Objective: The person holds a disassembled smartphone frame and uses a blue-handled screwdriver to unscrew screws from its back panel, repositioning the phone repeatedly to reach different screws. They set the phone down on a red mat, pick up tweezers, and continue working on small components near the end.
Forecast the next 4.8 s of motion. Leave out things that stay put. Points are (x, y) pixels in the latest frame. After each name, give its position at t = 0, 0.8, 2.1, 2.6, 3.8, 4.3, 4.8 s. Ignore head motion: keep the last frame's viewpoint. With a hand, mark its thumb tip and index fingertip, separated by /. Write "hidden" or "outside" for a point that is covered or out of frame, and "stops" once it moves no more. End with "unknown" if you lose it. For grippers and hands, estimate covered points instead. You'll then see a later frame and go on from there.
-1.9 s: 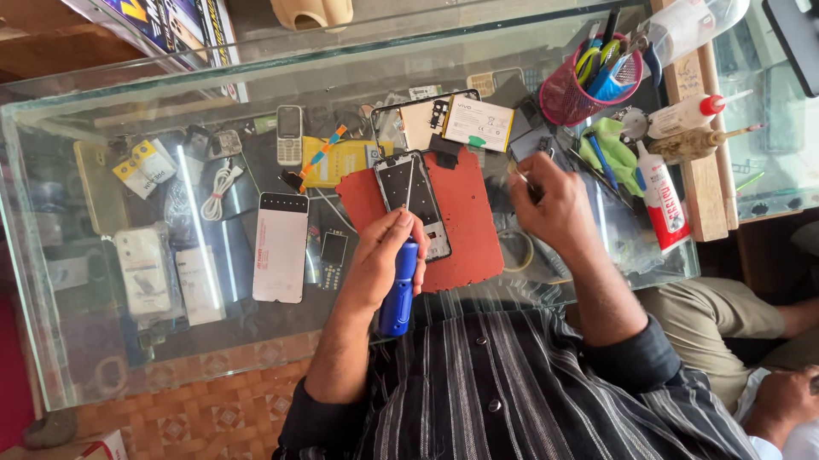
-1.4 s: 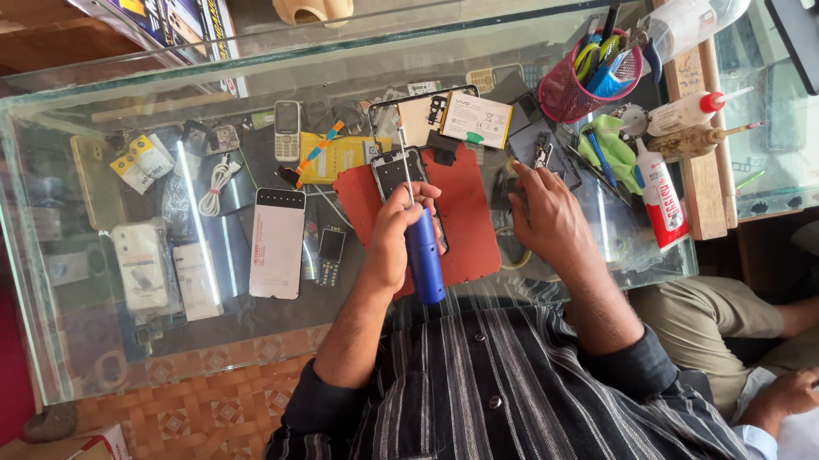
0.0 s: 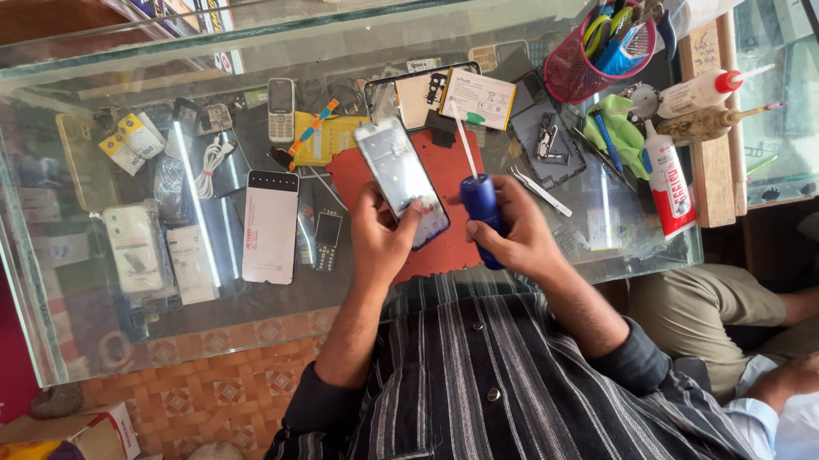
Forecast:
blue-handled screwdriver: (480, 202) (495, 226) (485, 246) (484, 241) (497, 243) (502, 242) (509, 250)
disassembled smartphone frame: (401, 181) (354, 211) (369, 260) (380, 264) (336, 228) (344, 220) (336, 238)
left hand: (419, 200)/(398, 178) (412, 205)/(389, 159) (431, 228)/(394, 186) (440, 235)/(406, 193) (408, 245)/(403, 186) (413, 243)/(409, 189) (409, 238)/(402, 187)
right hand: (475, 226)/(474, 188) (491, 233)/(471, 210) (488, 269)/(489, 220) (487, 263)/(487, 217) (504, 262)/(504, 215) (506, 263)/(506, 214) (518, 273)/(516, 222)

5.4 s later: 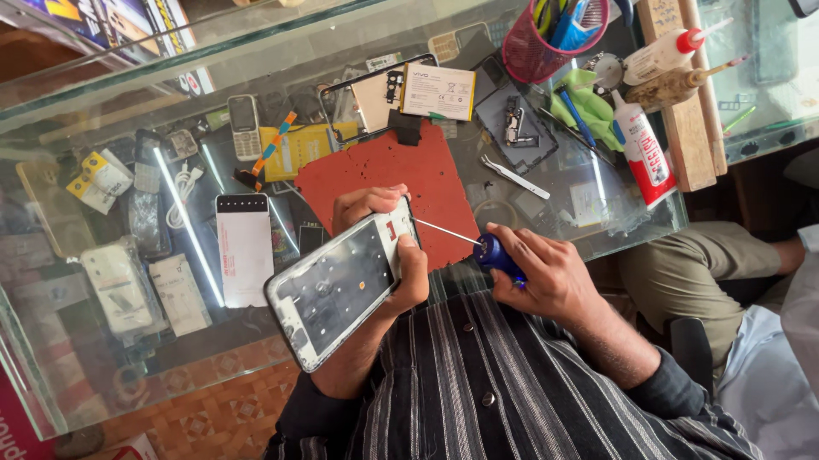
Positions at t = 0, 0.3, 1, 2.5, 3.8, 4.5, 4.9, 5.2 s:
blue-handled screwdriver: (491, 250) (490, 245) (467, 239) (481, 252) (497, 247) (490, 247) (498, 229) (484, 230)
disassembled smartphone frame: (343, 282) (369, 275) (389, 261) (391, 286) (345, 241) (357, 234) (370, 221) (386, 230)
left hand: (405, 245)/(391, 207) (424, 224)/(401, 194) (426, 207)/(397, 191) (463, 236)/(403, 210) (432, 251)/(431, 211) (437, 250)/(442, 213) (413, 252)/(420, 226) (407, 239)/(382, 252)
right hand: (502, 272)/(494, 224) (496, 269)/(495, 217) (465, 263)/(473, 214) (483, 278)/(492, 225) (504, 265)/(506, 214) (499, 267)/(499, 214) (495, 253)/(503, 202) (482, 252)/(486, 205)

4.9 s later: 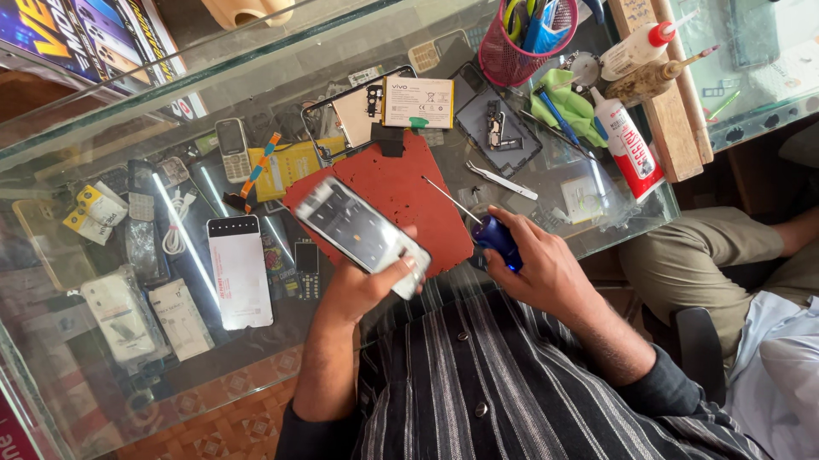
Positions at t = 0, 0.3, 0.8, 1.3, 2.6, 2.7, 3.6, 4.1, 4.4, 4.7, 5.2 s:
blue-handled screwdriver: (490, 234) (477, 235) (468, 250) (472, 262) (453, 301) (453, 302) (456, 304) (446, 306) (449, 297) (447, 294) (455, 285)
disassembled smartphone frame: (361, 235) (379, 242) (381, 232) stops
left hand: (408, 262)/(414, 236) (402, 250)/(378, 264) (391, 215)/(386, 187) (389, 226)/(390, 219) (362, 291)/(359, 266) (360, 290)/(359, 267) (362, 295)/(358, 292) (348, 295)/(332, 296) (350, 281)/(349, 279) (358, 267)/(349, 272) (370, 244)/(371, 246)
right hand: (489, 257)/(494, 206) (476, 258)/(476, 210) (472, 276)/(466, 224) (482, 290)/(471, 238) (468, 324)/(447, 281) (466, 325)/(447, 284) (469, 328)/(449, 280) (463, 332)/(442, 283) (463, 323)/(448, 275) (462, 320)/(449, 271) (466, 315)/(459, 262)

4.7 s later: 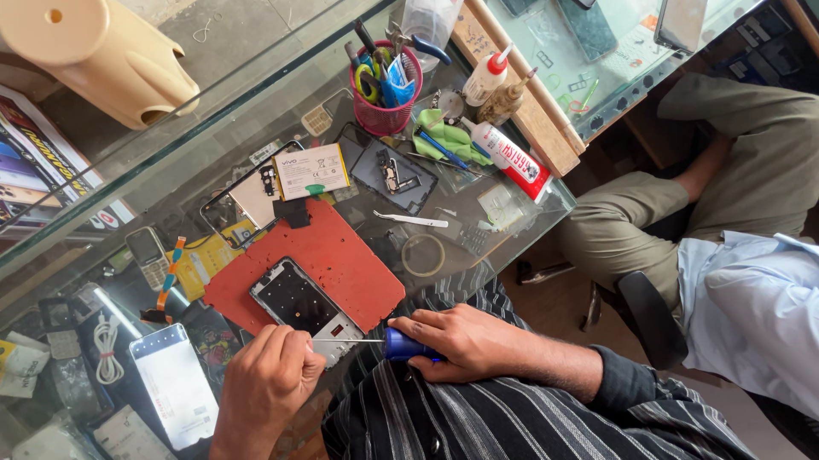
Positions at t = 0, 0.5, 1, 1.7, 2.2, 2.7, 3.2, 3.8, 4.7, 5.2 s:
blue-handled screwdriver: (398, 344) (403, 333) (409, 329) (381, 297) (400, 320) (406, 340) (313, 348) (420, 271) (418, 288) (421, 294)
disassembled smartphone frame: (305, 309) (305, 309) (305, 309) (305, 309) (305, 309) (305, 309) (305, 309) (304, 314) (335, 344) (346, 359)
left hand: (304, 344)/(295, 353) (304, 321)/(305, 324) (313, 306)/(314, 316) (355, 267)/(374, 270) (382, 344)/(370, 360) (386, 359)/(372, 376) (314, 304)/(330, 320) (309, 290)/(237, 287) (317, 299)/(317, 282) (335, 305)/(340, 286)
right hand: (420, 366)/(394, 321) (423, 359)/(400, 309) (431, 356)/(408, 302) (380, 333)/(389, 282) (420, 347)/(429, 327) (424, 341)/(446, 330) (405, 278)/(418, 267) (416, 294)/(412, 266) (435, 305)/(409, 257) (442, 308)/(413, 264)

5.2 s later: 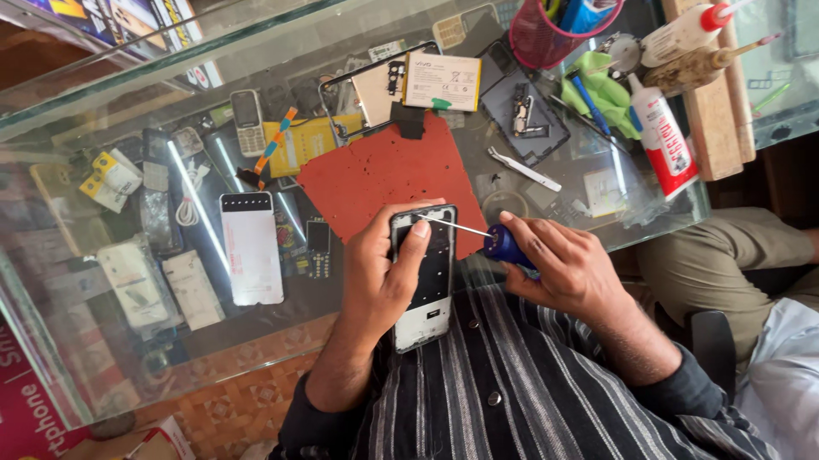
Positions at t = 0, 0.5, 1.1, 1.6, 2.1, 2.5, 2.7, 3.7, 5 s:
blue-handled screwdriver: (502, 243) (488, 251) (503, 248) (509, 247) (506, 247) (506, 248) (506, 248) (509, 249) (517, 253)
left hand: (424, 223)/(432, 206) (428, 215)/(430, 190) (432, 220)/(430, 206) (442, 225)/(435, 209) (443, 223)/(439, 212) (444, 227)/(439, 215) (445, 226)/(440, 214) (446, 225)/(433, 211) (444, 228)/(414, 223)
right hand: (514, 264)/(507, 211) (497, 276)/(494, 219) (510, 267)/(513, 219) (513, 263)/(519, 216) (514, 264)/(518, 219) (513, 264)/(517, 219) (511, 263)/(515, 218) (512, 263)/(520, 221) (522, 267)/(528, 226)

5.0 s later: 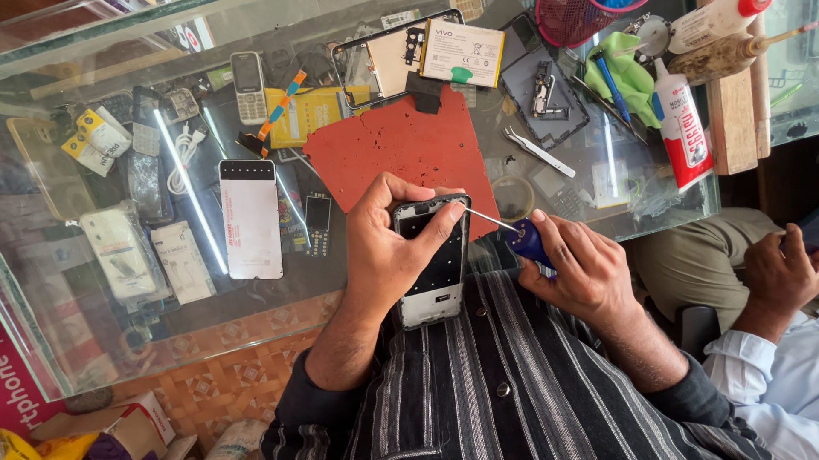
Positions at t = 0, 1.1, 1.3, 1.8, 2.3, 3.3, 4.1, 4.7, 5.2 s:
left hand: (456, 207)/(425, 201) (461, 211)/(433, 201) (464, 211)/(434, 201) (468, 213)/(440, 202) (471, 210)/(447, 197) stops

